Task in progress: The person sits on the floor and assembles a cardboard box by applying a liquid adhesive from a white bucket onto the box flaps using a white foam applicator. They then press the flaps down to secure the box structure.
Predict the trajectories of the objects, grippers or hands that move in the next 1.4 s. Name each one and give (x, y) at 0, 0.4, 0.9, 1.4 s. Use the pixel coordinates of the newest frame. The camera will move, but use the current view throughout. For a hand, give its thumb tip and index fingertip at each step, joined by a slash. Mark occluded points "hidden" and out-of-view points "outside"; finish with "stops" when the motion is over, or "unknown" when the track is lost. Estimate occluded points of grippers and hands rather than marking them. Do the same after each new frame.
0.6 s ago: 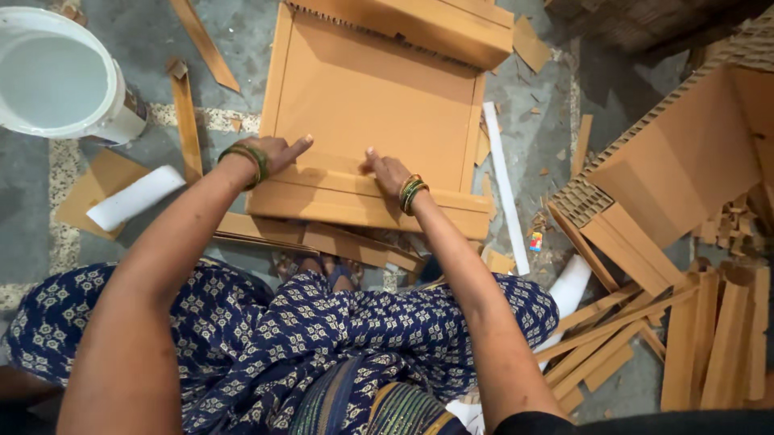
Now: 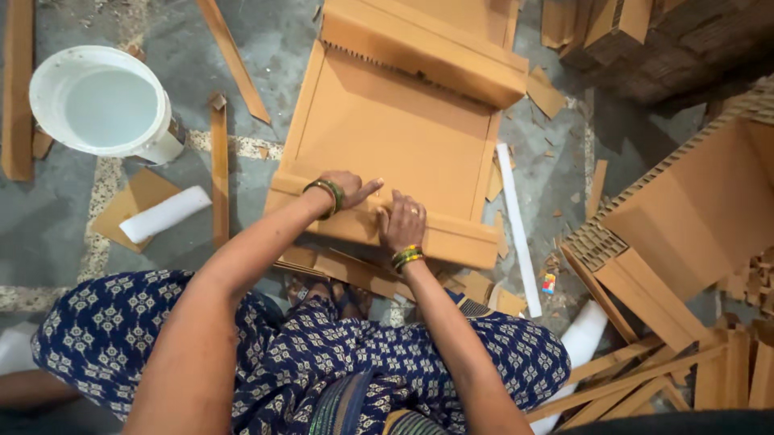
left hand: (381, 182)/(354, 195) (334, 161)/(306, 172) (325, 150)/(297, 167) (325, 149)/(296, 164)
right hand: (380, 208)/(395, 191) (365, 178)/(376, 194) (366, 159)/(375, 187) (351, 163)/(365, 188)

